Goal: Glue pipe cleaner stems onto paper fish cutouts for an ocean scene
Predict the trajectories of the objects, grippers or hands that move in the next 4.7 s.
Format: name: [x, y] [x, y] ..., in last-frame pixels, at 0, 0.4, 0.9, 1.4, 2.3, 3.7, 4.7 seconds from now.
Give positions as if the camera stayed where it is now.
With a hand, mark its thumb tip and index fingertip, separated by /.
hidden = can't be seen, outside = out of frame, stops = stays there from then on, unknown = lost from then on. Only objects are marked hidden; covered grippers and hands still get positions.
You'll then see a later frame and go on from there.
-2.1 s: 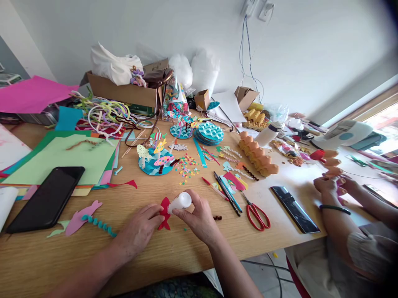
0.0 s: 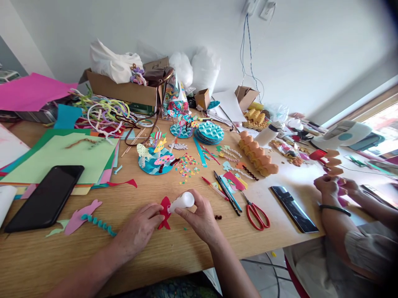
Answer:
white glue bottle: [184, 201] [189, 198] [187, 199] [188, 199] [195, 193] [214, 164] [212, 165]
dark brown twisted pipe cleaner: [218, 217] [218, 217] [218, 217] [218, 217] [218, 217] [218, 217] [209, 219]
left hand: [157, 218]/[167, 220] [156, 218]/[167, 220] [156, 218]/[166, 220] [156, 217]/[166, 219] [154, 218]/[167, 220] [160, 204]/[169, 201] [151, 215]/[164, 215]
right hand: [174, 207]/[181, 204] [182, 203]/[187, 199] [179, 205]/[183, 200] [180, 204]/[184, 200] [199, 191]/[199, 190] [206, 169]/[208, 168] [207, 221]/[203, 220]

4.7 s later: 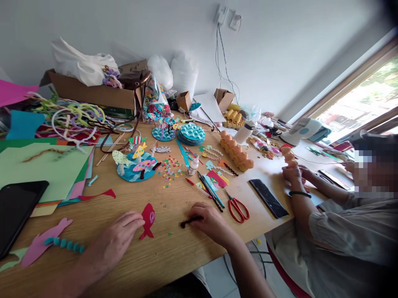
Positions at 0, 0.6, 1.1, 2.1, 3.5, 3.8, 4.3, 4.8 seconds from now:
dark brown twisted pipe cleaner: [192, 220] [163, 214] [159, 215] [157, 215] [152, 215] stops
left hand: [131, 225]/[146, 223] [129, 223]/[148, 216] [132, 226]/[153, 216] [141, 224]/[154, 218] [141, 223]/[153, 219] [138, 221]/[153, 218] [140, 221]/[153, 219] [142, 223]/[153, 220]
right hand: [192, 222]/[188, 222] [164, 216]/[160, 218] [160, 215]/[157, 219] [159, 215]/[152, 216] [158, 216]/[151, 220] stops

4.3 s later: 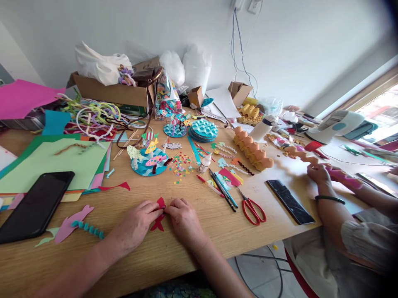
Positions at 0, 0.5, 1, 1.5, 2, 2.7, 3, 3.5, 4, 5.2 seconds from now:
left hand: [152, 214]/[164, 213] [154, 216]/[164, 214] [154, 215]/[165, 213] [153, 214]/[166, 215] [151, 215]/[163, 215] [151, 216]/[164, 214] [153, 215]/[166, 216] [155, 216]/[164, 216] [149, 210]/[160, 201] [158, 199]/[162, 201]

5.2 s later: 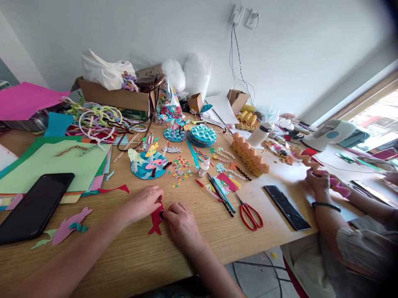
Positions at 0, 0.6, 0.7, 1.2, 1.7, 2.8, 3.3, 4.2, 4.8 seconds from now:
red paper fish cutout: [157, 218] [157, 218] [157, 218] [157, 211] [158, 209] [159, 211] [159, 210] [159, 205] [159, 205]
dark brown twisted pipe cleaner: [162, 214] [162, 214] [162, 214] [163, 211] [164, 209] [164, 209] [164, 210] [176, 213] [169, 209]
left hand: [157, 202]/[161, 204] [159, 208]/[162, 207] [159, 210]/[161, 209] [162, 204]/[161, 203] [166, 201]/[162, 202] [166, 204]/[164, 200] [166, 203]/[165, 200] [168, 209]/[166, 196] [166, 208]/[166, 195]
right hand: [168, 216]/[161, 218] [168, 214]/[161, 217] [168, 214]/[160, 217] [170, 212]/[162, 213] [170, 211]/[162, 210] [171, 210]/[163, 210] [170, 211]/[163, 211] [173, 211]/[168, 212] [172, 210]/[170, 211]

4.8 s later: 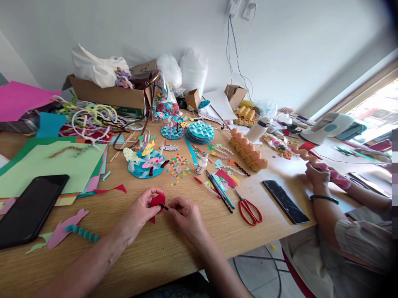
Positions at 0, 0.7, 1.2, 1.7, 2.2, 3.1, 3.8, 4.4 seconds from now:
red paper fish cutout: [157, 204] [161, 203] [176, 205] [251, 180] [249, 182] [245, 184] [246, 183] [246, 181]
dark brown twisted pipe cleaner: [167, 208] [167, 206] [182, 207] [261, 189] hidden hidden [254, 189] [259, 190]
left hand: [163, 207]/[163, 194] [165, 208]/[167, 190] [176, 211]/[172, 187] [158, 210]/[158, 195] [162, 212]/[157, 196] [158, 211]/[156, 197] [155, 209]/[156, 196] [149, 192]/[149, 195]
right hand: [170, 209]/[168, 210] [166, 207]/[168, 208] [183, 208]/[184, 209] [252, 181]/[253, 183] unknown

